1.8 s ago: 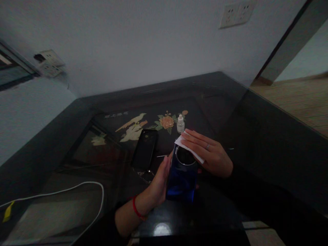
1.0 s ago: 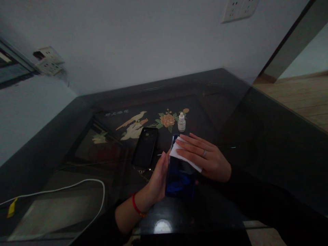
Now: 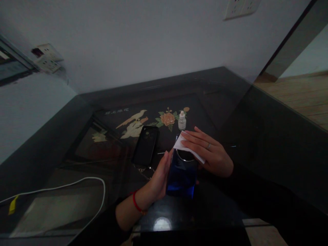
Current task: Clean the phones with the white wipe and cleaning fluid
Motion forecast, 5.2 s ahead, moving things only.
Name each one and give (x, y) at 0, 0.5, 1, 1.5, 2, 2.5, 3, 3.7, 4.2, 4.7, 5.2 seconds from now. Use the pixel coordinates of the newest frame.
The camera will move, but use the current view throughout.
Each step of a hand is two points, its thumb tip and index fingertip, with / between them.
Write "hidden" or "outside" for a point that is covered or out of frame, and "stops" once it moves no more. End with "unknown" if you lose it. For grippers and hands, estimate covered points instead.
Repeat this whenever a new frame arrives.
blue smartphone: (182, 166) (182, 167) (182, 167) (182, 167) (178, 157) (180, 159) (174, 154) (178, 156) (175, 155) (172, 152) (170, 149)
white wipe: (188, 146) (187, 146) (187, 148) (181, 156) (176, 172) (176, 167) (176, 185) (176, 172) (177, 167) (178, 171) (180, 168)
left hand: (171, 150)/(184, 143) (169, 149)/(183, 142) (169, 149)/(183, 143) (167, 148)/(184, 146) (159, 143)/(177, 140) (162, 145)/(178, 142) (154, 140)/(174, 135) (161, 144)/(177, 139) (157, 142)/(174, 138) (155, 140)/(173, 135) (152, 138)/(170, 132)
right hand: (192, 152)/(180, 144) (192, 152)/(180, 142) (193, 156)/(181, 143) (187, 164)/(172, 156) (182, 177)/(168, 172) (179, 170)/(167, 162) (179, 192)/(166, 189) (180, 180)/(168, 176) (180, 174)/(169, 168) (184, 177)/(171, 170) (186, 175)/(174, 172)

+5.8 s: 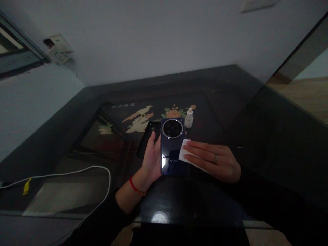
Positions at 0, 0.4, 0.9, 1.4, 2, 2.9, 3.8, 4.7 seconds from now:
blue smartphone: (173, 146) (172, 145) (172, 146) (186, 158) (183, 156) (175, 149) (179, 154) (183, 156)
white wipe: (191, 153) (190, 162) (193, 156) (200, 137) (203, 137) (192, 182) (198, 163) (204, 139)
left hand: (158, 132)/(174, 126) (157, 131)/(175, 127) (158, 131)/(175, 127) (171, 141)/(190, 140) (165, 139)/(185, 136) (159, 134)/(179, 130) (164, 138)/(184, 136) (166, 139)/(183, 136)
right hand: (197, 162)/(186, 158) (196, 170)/(182, 165) (197, 164)/(185, 157) (204, 143)/(196, 131) (206, 145)/(196, 134) (198, 184)/(187, 181) (205, 174)/(189, 165) (208, 147)/(196, 139)

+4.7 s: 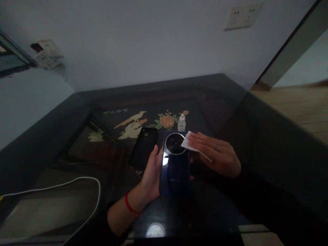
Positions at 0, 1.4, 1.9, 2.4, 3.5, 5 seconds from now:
blue smartphone: (175, 162) (177, 164) (183, 169) hidden (179, 166) (186, 177)
white wipe: (195, 145) (189, 165) (183, 162) (185, 156) (184, 159) (188, 152)
left hand: (159, 146)/(175, 141) (161, 148)/(176, 144) (169, 152)/(187, 150) unknown
right hand: (199, 152)/(187, 145) (192, 172)/(181, 165) (190, 171)/(176, 166) (191, 165)/(178, 157) (192, 167)/(179, 160) (193, 158)/(182, 150)

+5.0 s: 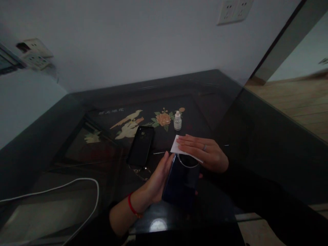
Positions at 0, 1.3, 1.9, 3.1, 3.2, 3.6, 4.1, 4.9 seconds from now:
blue smartphone: (183, 173) (183, 170) (182, 168) (179, 166) (174, 160) (176, 161) (175, 158) (165, 152)
white wipe: (184, 148) (180, 146) (177, 155) (188, 140) (187, 140) (177, 153) (176, 162) (174, 173)
left hand: (170, 151)/(186, 149) (168, 150)/(183, 146) (165, 150)/(183, 147) (161, 146)/(180, 143) (156, 144)/(174, 139) (158, 146)/(173, 141) (157, 145)/(174, 141) (150, 140)/(168, 136)
right hand: (190, 154)/(178, 147) (184, 152)/(173, 147) (182, 159)/(171, 155) (191, 144)/(180, 138) (192, 144)/(181, 138) (181, 162)/(170, 157) (180, 169)/(169, 164) (178, 179)/(168, 175)

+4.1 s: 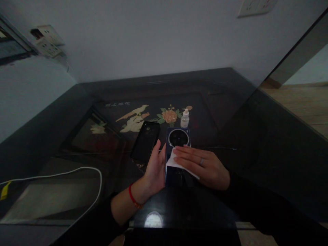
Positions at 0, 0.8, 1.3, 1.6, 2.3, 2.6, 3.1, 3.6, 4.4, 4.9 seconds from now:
blue smartphone: (179, 156) (169, 150) (165, 146) (167, 147) (166, 148) (168, 153) (171, 154) (172, 159) (183, 170) (181, 171)
white wipe: (181, 161) (178, 172) (183, 172) (181, 171) (174, 174) (183, 166) (177, 185) (180, 187) (208, 137) (183, 162)
left hand: (162, 142)/(179, 139) (155, 136)/(174, 134) (151, 135)/(169, 131) (153, 137)/(174, 134) (152, 137)/(172, 133) (157, 138)/(178, 137) (158, 139)/(176, 147) (162, 141)/(177, 149) (176, 152)/(197, 157) (172, 149)/(185, 158)
right hand: (185, 168)/(174, 162) (182, 179)/(172, 174) (189, 179)/(180, 175) (189, 177)/(178, 170) (183, 182)/(170, 177) (193, 176)/(178, 166) (184, 192)/(169, 187) (188, 194)/(172, 191) (207, 138)/(196, 134) (185, 168)/(174, 162)

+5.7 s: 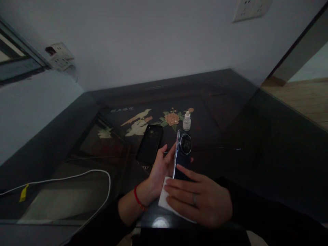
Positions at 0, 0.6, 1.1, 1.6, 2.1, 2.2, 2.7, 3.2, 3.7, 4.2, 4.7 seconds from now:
blue smartphone: (183, 159) (176, 156) (172, 151) (171, 150) (171, 142) (173, 141) (180, 145) (181, 145) (180, 147) (178, 149) (177, 150)
white wipe: (176, 200) (185, 187) (201, 139) (203, 141) (206, 144) stops
black phone case: (150, 144) (150, 144) (150, 144) (150, 144) (150, 144) (150, 144) (151, 144) (165, 145) (168, 148) (176, 151) (177, 151)
left hand: (168, 146)/(183, 142) (164, 143)/(183, 142) (160, 138)/(175, 135) (164, 137)/(175, 139) (167, 141)/(156, 120) (159, 137)/(160, 123) (145, 140)/(145, 139) (164, 144)/(162, 132) (168, 144)/(164, 134) (172, 146)/(163, 132) (177, 149)/(166, 133)
right hand: (177, 204)/(169, 200) (187, 190)/(177, 186) (202, 140)/(195, 136) (183, 143)/(182, 148) (173, 140)/(176, 145) (176, 139)/(178, 144) (183, 141)/(185, 147) (183, 142)/(183, 146) (183, 145)/(183, 148) (182, 147)/(183, 151) (183, 149)/(191, 153)

